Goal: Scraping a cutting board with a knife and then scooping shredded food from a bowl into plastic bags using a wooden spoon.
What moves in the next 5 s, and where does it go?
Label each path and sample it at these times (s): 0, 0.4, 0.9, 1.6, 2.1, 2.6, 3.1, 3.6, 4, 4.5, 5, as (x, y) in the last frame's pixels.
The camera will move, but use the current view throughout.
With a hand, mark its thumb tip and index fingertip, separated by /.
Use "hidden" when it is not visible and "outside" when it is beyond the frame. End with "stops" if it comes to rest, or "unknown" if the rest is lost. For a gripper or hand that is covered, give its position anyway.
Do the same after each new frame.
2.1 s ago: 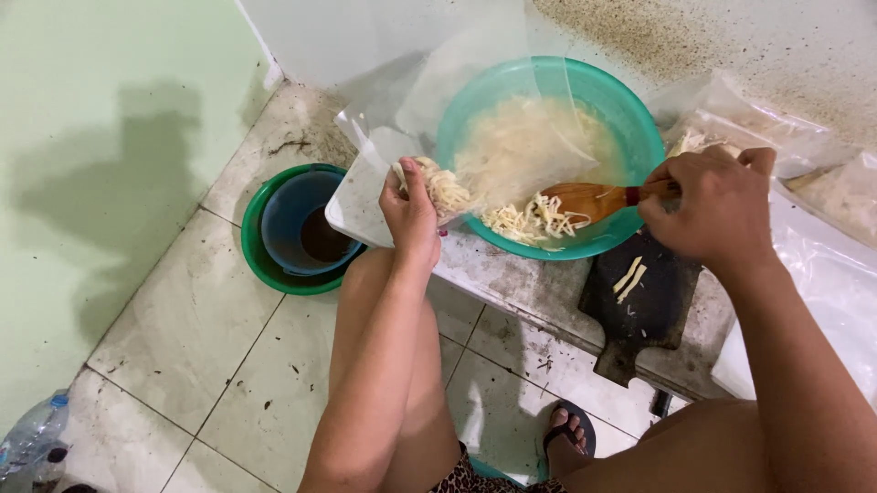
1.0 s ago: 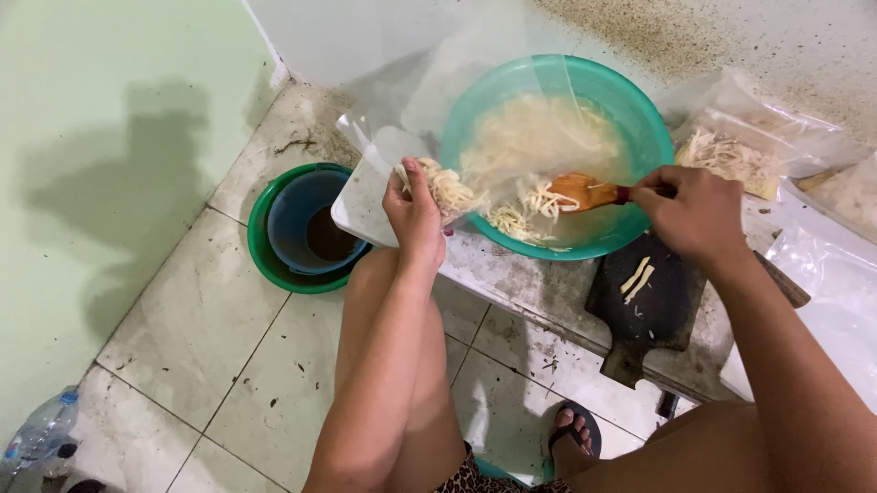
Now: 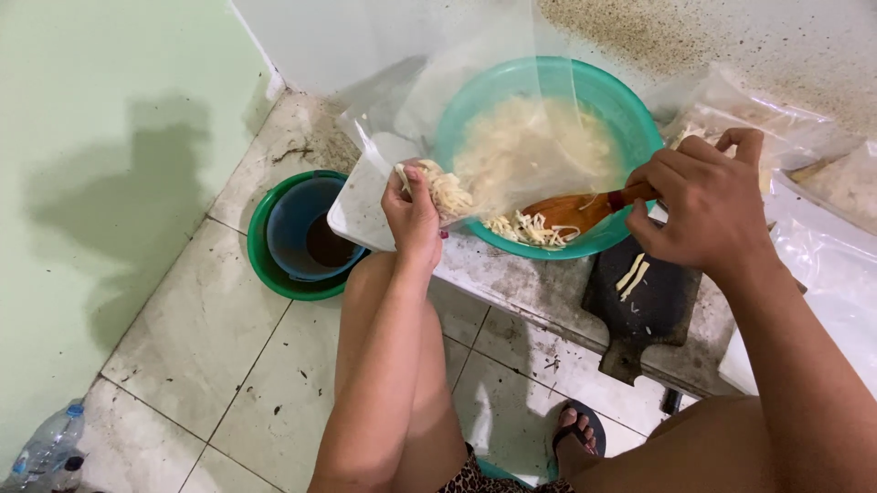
wooden spoon: (603, 204) (604, 207) (661, 174) (671, 165) (652, 160) (716, 125) (737, 90) (564, 126) (516, 138) (520, 131) (534, 126)
clear plastic bag with shredded food: (466, 134) (486, 132) (458, 153) (433, 141) (457, 140) (469, 132) (481, 144) (507, 153) (496, 159) (498, 157) (498, 152)
left hand: (411, 169)/(429, 171) (417, 171)/(435, 165) (406, 175)/(414, 178) (381, 171)/(408, 186) (392, 173)/(411, 191) (401, 168)/(417, 183) (415, 171)/(432, 185) (406, 176)/(451, 200) (410, 181)/(456, 191) (415, 177)/(454, 184) (416, 175)/(454, 183)
right hand: (640, 197)/(638, 190) (636, 206)/(641, 200) (706, 185)/(697, 176) (771, 151)/(758, 131) (723, 134)/(724, 119) (821, 102)/(819, 92) outside/(866, 59) (621, 103)/(632, 80) (554, 132)/(564, 86) (559, 129)/(575, 84) (572, 127)/(595, 86)

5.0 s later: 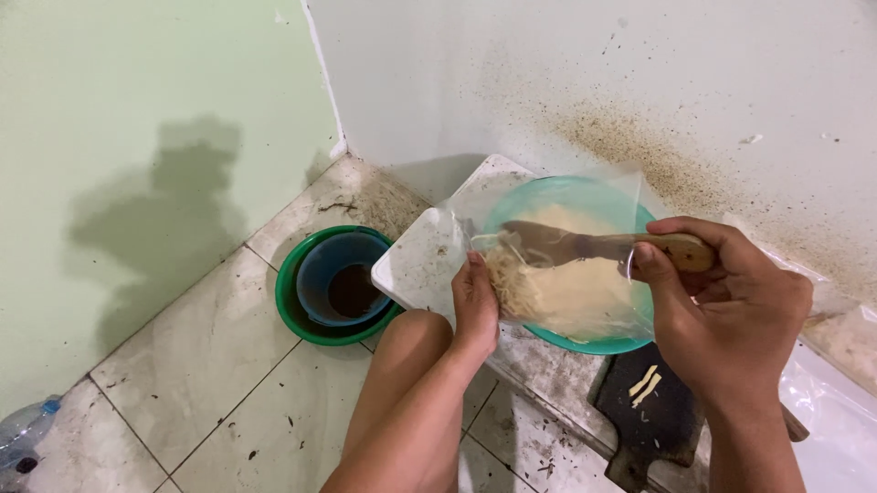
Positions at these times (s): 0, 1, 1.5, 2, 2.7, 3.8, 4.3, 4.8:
wooden spoon: (606, 246) (639, 261) (672, 263) (765, 290) (663, 264) (642, 307) (646, 305) (619, 310)
clear plastic bag with shredded food: (548, 253) (550, 255) (546, 255) (490, 219) (434, 201) (425, 181) (431, 192) (440, 197)
left hand: (473, 257)/(503, 271) (474, 257)/(500, 271) (465, 255)/(488, 269) (424, 248)/(460, 249) (436, 248)/(462, 247) (416, 244)/(450, 249) (424, 243)/(455, 245) (425, 242)/(462, 243)
right hand: (638, 254)/(663, 229) (689, 270)/(718, 248) (755, 269)/(797, 248) (862, 306)/(869, 299) (701, 276)/(691, 265) (681, 308)/(678, 309) (689, 305)/(678, 306) (663, 315)/(654, 311)

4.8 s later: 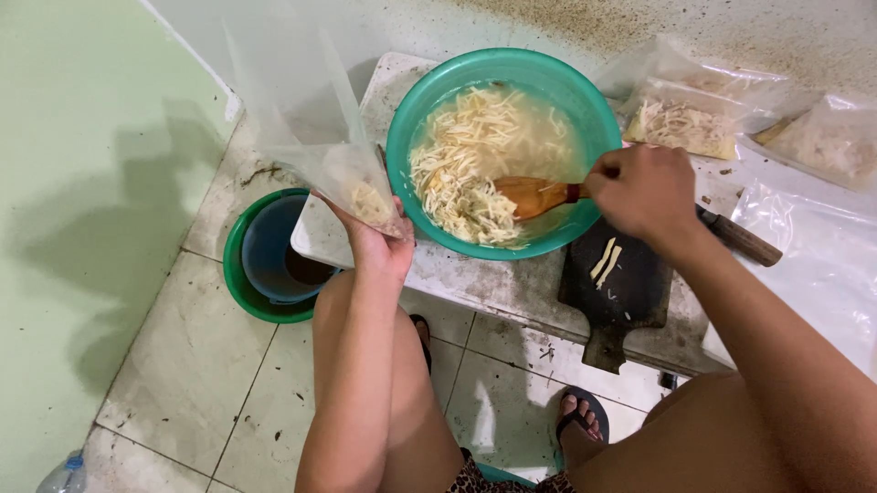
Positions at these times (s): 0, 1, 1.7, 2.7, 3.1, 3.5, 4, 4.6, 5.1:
wooden spoon: (559, 193) (555, 201) (582, 189) (557, 205) (578, 195) (592, 186) (574, 200) (621, 179) (632, 189)
clear plastic bag with shredded food: (318, 137) (339, 148) (354, 144) (367, 151) (364, 152) (382, 151) (383, 160) (389, 151) (392, 152)
left hand: (320, 196)/(370, 179) (311, 205)/(370, 171) (312, 210)/(362, 178) (317, 207)/(364, 174) (315, 205)/(363, 175) (324, 204)/(377, 177) (324, 205)/(379, 179) (323, 205)/(379, 187) (328, 204)/(379, 200)
right hand: (605, 183)/(598, 181) (592, 187)/(589, 188) (623, 176)/(614, 177) (592, 194)/(592, 194) (611, 181)/(605, 186) (626, 171)/(622, 179) (616, 186)/(604, 185) (673, 170)/(655, 168) (687, 219)/(676, 179)

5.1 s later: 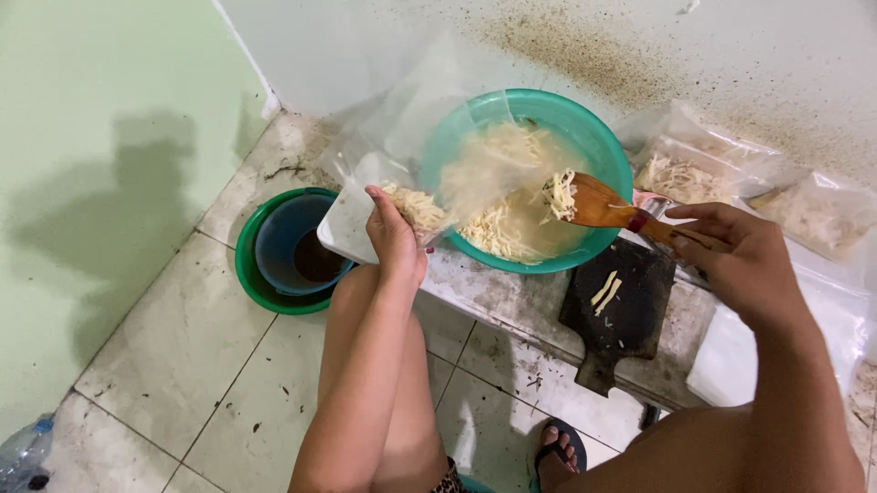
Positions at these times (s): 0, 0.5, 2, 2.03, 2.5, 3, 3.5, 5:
wooden spoon: (634, 219) (627, 222) (640, 219) (642, 219) (666, 210) (694, 205) (707, 202) (759, 185)
clear plastic bag with shredded food: (432, 157) (419, 190) (458, 174) (458, 173) (463, 175) (469, 178) (472, 177) (493, 185)
left hand: (369, 193)/(411, 199) (363, 229)/(404, 219) (401, 211)/(423, 227) (401, 210)/(422, 229) (406, 207)/(427, 223) (412, 208)/(429, 226) (414, 206)/(430, 226) (428, 215)/(440, 239)
right hand: (679, 250)/(673, 215) (681, 232)/(677, 213) (697, 217)/(707, 204) (700, 216)/(710, 204) (728, 209)/(736, 201) (761, 207)/(773, 200) (777, 203)/(791, 199) (863, 213)/(846, 205)

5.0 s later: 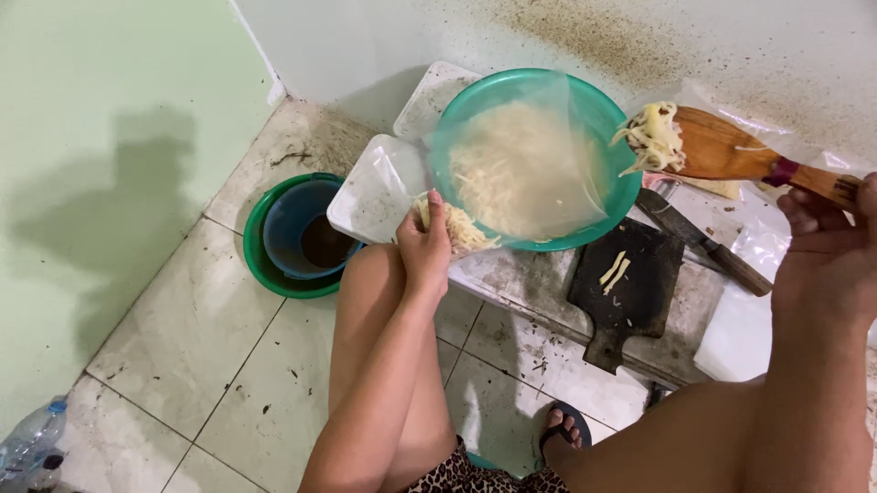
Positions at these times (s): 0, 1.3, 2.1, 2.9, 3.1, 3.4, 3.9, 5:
wooden spoon: (770, 166) (584, 224) (584, 227) (616, 220) (585, 230) (599, 230) (623, 218) (610, 155)
clear plastic bag with shredded food: (500, 167) (535, 212) (533, 217) (532, 209) (539, 212) (531, 208) (532, 206) (410, 156)
left hand: (434, 198)/(447, 222) (443, 218)/(471, 242) (442, 217)/(465, 249) (439, 215)/(472, 232) (445, 213)/(470, 241) (442, 213)/(468, 237) (447, 210)/(459, 243) (365, 193)/(405, 183)
right hand: (876, 191)/(859, 184) (620, 227)/(639, 204) (614, 233)/(640, 206) (669, 215)/(701, 201) (623, 232)/(646, 202) (631, 227)/(656, 205) (674, 224)/(705, 210) (629, 158)/(637, 145)

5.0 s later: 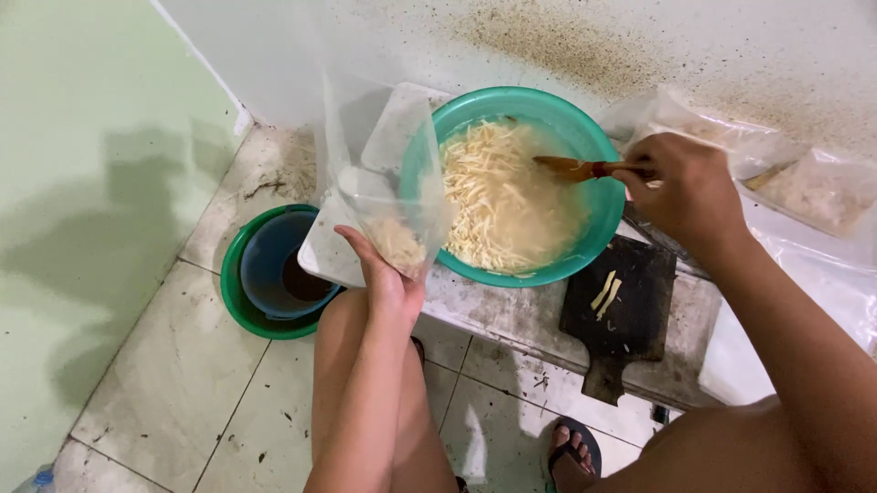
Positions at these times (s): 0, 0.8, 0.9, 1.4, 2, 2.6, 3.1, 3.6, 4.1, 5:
wooden spoon: (599, 170) (583, 196) (585, 187) (560, 129) (577, 216) (557, 220) (580, 185) (528, 242) (586, 189) (530, 232)
clear plastic bag with shredded food: (384, 185) (374, 175) (376, 176) (369, 179) (366, 182) (364, 179) (370, 188) (374, 185) stops
right hand: (621, 172)/(628, 158) (614, 191)/(613, 186) (619, 170)/(611, 174) (594, 132)/(590, 132) (619, 211)/(618, 222) (582, 201)/(595, 217) (605, 184)/(610, 190) (561, 245)/(562, 236) (621, 186)/(628, 181) (558, 238)/(561, 230)

